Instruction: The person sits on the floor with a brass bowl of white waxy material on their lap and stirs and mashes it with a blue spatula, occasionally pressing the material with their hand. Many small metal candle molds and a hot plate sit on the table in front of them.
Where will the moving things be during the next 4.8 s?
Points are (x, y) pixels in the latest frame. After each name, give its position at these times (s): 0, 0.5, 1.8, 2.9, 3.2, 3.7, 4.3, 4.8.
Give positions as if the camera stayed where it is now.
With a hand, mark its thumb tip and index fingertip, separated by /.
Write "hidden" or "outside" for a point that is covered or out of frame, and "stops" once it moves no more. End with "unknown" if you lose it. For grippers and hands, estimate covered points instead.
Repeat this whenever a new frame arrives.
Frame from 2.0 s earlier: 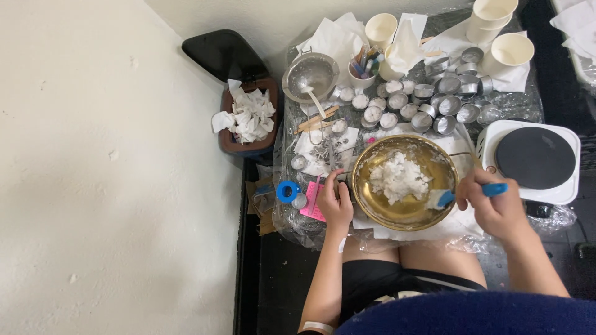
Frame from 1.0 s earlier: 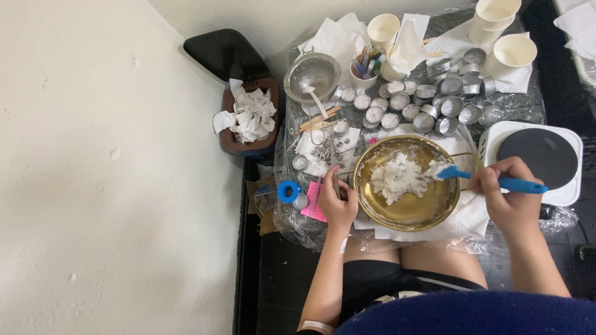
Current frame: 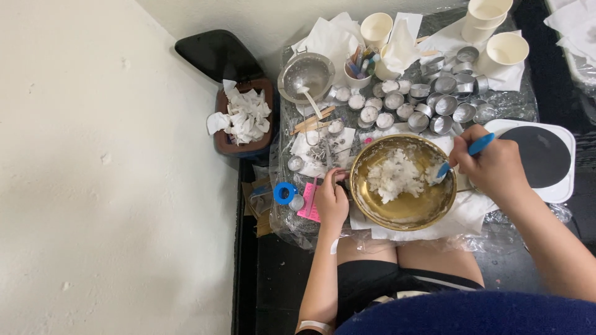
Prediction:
blue silicone spatula: (461, 156) (441, 140) (451, 173) (431, 193) (444, 203) (448, 202) (485, 196) (480, 198)
left hand: (336, 186)/(339, 168) (337, 186)/(338, 169) (343, 185)/(345, 167) (374, 181)/(368, 163) (369, 181)/(368, 165) (337, 184)/(338, 173) (339, 160)/(337, 156) (378, 195)/(376, 193)
right hand: (453, 142)/(458, 149) (431, 129)/(436, 132) (448, 184)/(445, 174) (442, 203)/(439, 200) (458, 207)/(451, 209) (450, 214)/(447, 211) (544, 204)/(507, 211) (538, 205)/(501, 213)

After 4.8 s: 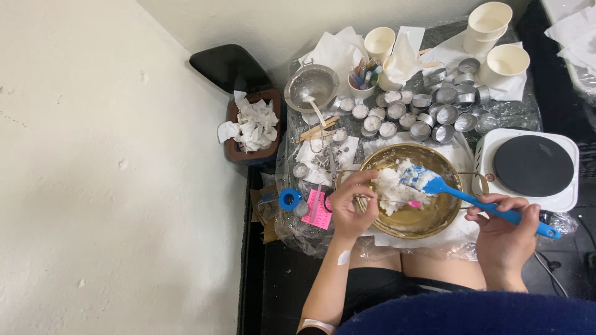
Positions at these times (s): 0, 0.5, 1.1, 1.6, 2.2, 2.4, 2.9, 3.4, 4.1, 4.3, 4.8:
blue silicone spatula: (479, 203) (474, 202) (471, 209) (473, 217) (471, 221) (480, 218) (478, 216) (464, 213) (459, 215) (459, 219) (440, 223)
thin metal pick: (393, 201) (399, 186) (415, 192) (399, 185) (400, 184) (399, 184) (395, 181) (405, 189) (413, 188) (401, 185) hidden
left hand: (376, 198)/(375, 196) (395, 193)/(398, 192) (413, 198)/(411, 197) (397, 190)/(395, 192) (397, 189)/(395, 194) (396, 191)/(393, 194) (393, 187)/(389, 191) (402, 197)/(399, 198) (412, 194)/(408, 199) (400, 189)/(397, 194) (415, 200)/(411, 205)
right hand: (537, 210)/(500, 218) (528, 212)/(498, 220) (517, 222)/(495, 231) (517, 224)/(492, 236) (517, 236)/(487, 242) (524, 233)/(497, 238) (536, 238)/(505, 241) (479, 234)/(482, 229) (480, 240)/(483, 237) (476, 237)/(477, 237) (450, 248)/(452, 247)

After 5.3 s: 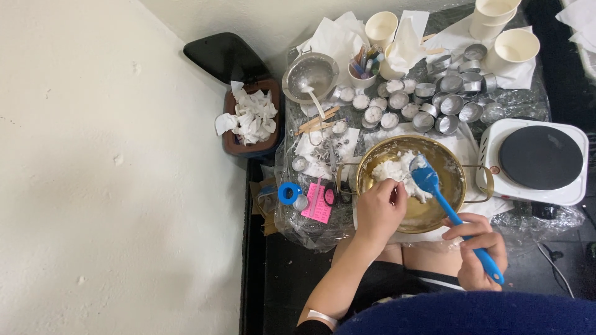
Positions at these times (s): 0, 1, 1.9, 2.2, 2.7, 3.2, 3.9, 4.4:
blue silicone spatula: (454, 218) (456, 218) (464, 216) (464, 220) (460, 226) (464, 223) (469, 226) (480, 222)
thin metal pick: hidden (403, 182) (398, 180) (396, 179) (409, 178) (399, 179) (395, 177) (393, 175)
left hand: (402, 184)/(398, 191) (403, 186)/(395, 197) (397, 185)/(392, 190) (397, 182)/(390, 194) (405, 186)/(396, 195) (398, 186)/(393, 198) (409, 189)/(400, 199) (391, 182)/(386, 191)
right hand: (463, 246)/(465, 245) (470, 245)/(472, 241) (486, 243)/(486, 241) (495, 249)/(492, 245) (483, 253)/(481, 253) (486, 250)/(486, 249) (490, 254)/(489, 249) (514, 242)/(497, 235)

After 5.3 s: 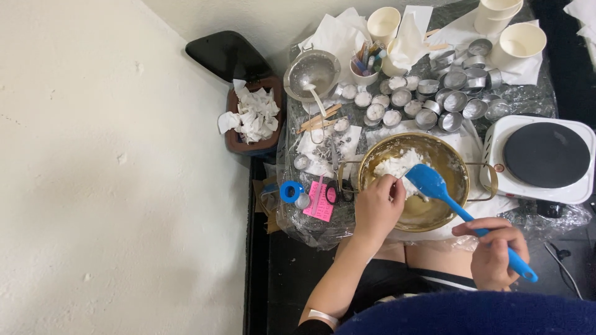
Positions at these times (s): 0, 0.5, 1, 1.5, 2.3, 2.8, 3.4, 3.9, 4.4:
blue silicone spatula: (469, 220) (454, 223) (456, 211) (449, 222) (442, 217) (474, 182) (469, 184) (468, 182) (471, 190)
thin metal pick: (403, 176) (395, 176) (388, 176) hidden hidden hidden hidden hidden hidden
left hand: (401, 181)/(397, 187) (405, 189)/(401, 191) (384, 181)/(381, 188) (327, 167)/(324, 161) (340, 173)/(339, 166) (338, 175)/(338, 167) (348, 173)/(342, 170) (346, 163)/(342, 168) (340, 187)/(338, 194)
right hand: (497, 238)/(482, 241) (466, 247)/(460, 244) (465, 230)/(460, 230) (458, 228)/(450, 234) (456, 216)/(460, 216) (472, 172)/(471, 181) (469, 201)/(471, 181) (465, 205)/(467, 193) (489, 185)/(483, 189)

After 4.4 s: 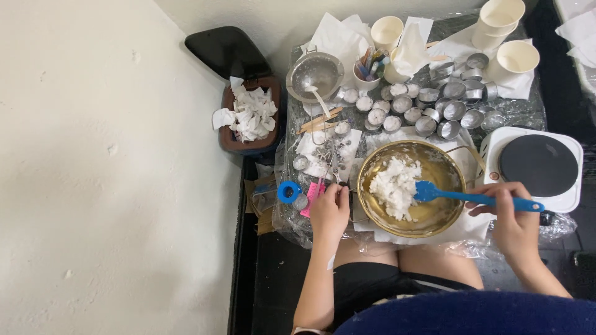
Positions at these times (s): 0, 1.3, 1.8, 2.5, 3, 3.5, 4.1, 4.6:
left hand: (346, 187)/(342, 194) (406, 181)/(383, 156) (451, 215)/(424, 131) (452, 213)/(422, 133) (455, 213)/(423, 132) stops
right hand: (494, 193)/(488, 197) (485, 165)/(494, 161) (473, 161)/(479, 155) (471, 165)/(464, 154) (465, 156)/(460, 151) (463, 153)/(456, 148) (465, 158)/(461, 152) (464, 161)/(461, 155)

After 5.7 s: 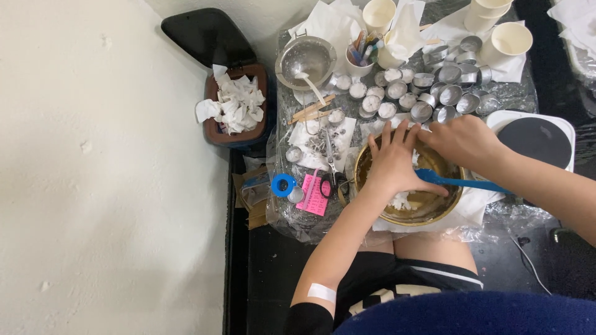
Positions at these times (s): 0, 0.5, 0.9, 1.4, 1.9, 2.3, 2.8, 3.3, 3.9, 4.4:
right hand: (438, 142)/(425, 129) (446, 141)/(435, 132) (446, 150)/(437, 141) (448, 152)/(442, 148) (457, 146)/(445, 136) (457, 150)/(450, 142) (456, 152)/(455, 151) (459, 154)/(457, 151) (459, 161)/(459, 156) (460, 164)/(461, 161)

